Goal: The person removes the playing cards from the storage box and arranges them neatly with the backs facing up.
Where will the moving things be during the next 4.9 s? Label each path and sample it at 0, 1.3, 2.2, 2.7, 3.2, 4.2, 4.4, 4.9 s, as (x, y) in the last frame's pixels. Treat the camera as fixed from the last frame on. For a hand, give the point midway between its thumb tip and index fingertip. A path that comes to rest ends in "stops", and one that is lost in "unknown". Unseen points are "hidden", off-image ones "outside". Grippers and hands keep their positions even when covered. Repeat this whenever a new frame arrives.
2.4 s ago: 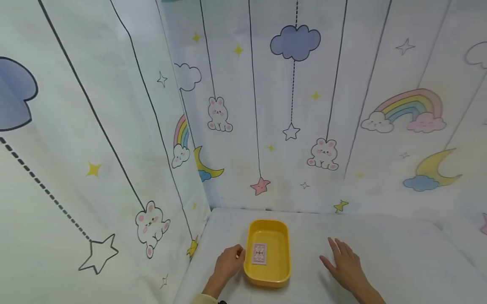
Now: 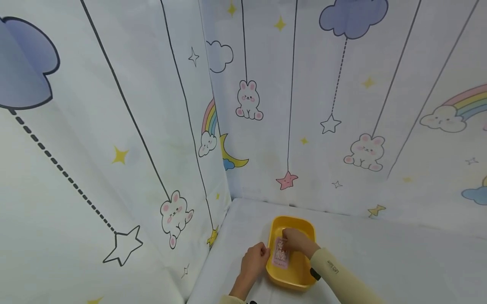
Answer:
pink-backed playing card: (282, 252) (342, 276) (342, 279) stops
pink-backed playing card: hidden (280, 252) (280, 252) (280, 252) (280, 252) (297, 246) (327, 250) (366, 286)
right hand: (285, 246) (348, 266) (347, 269) (297, 238) (281, 249) (304, 238) (330, 241) (373, 276)

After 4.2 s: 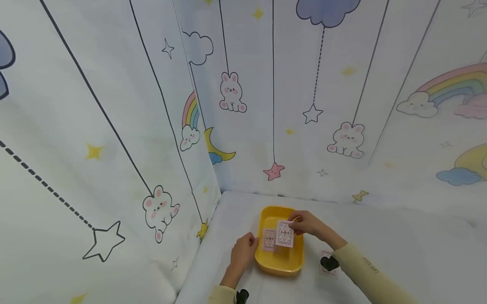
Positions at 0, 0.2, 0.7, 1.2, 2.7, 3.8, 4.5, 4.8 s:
pink-backed playing card: (285, 234) (313, 236) (351, 268) (349, 268) hidden hidden (347, 269) (347, 269)
pink-backed playing card: (269, 240) (269, 240) (269, 240) (269, 240) (269, 240) (272, 236) (336, 249) (371, 270)
right hand: (291, 226) (316, 228) (357, 258) (354, 260) (278, 232) (276, 229) (339, 238) (374, 257)

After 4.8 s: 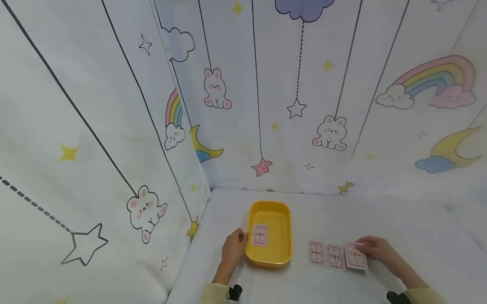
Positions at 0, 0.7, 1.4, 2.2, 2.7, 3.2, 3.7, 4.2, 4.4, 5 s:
pink-backed playing card: (260, 236) (260, 236) (260, 236) (260, 236) (260, 236) (258, 232) (279, 227) (346, 247) (365, 258) (375, 266)
right hand: (358, 245) (359, 251) (358, 251) (269, 219) (262, 231) (261, 224) (284, 219) (352, 237) (370, 246) (377, 255)

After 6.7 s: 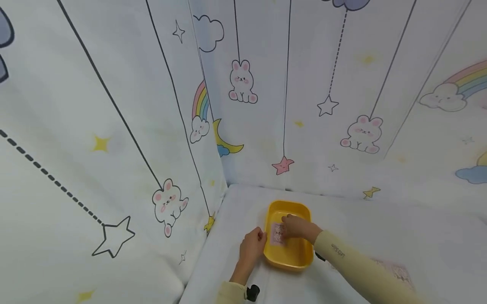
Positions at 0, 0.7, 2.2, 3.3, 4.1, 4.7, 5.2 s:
pink-backed playing card: (278, 234) (278, 233) hidden (424, 285) stops

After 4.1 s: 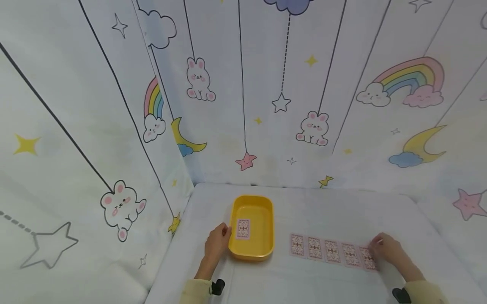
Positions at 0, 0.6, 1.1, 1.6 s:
right hand: (374, 243) (272, 215) (244, 229) (245, 228)

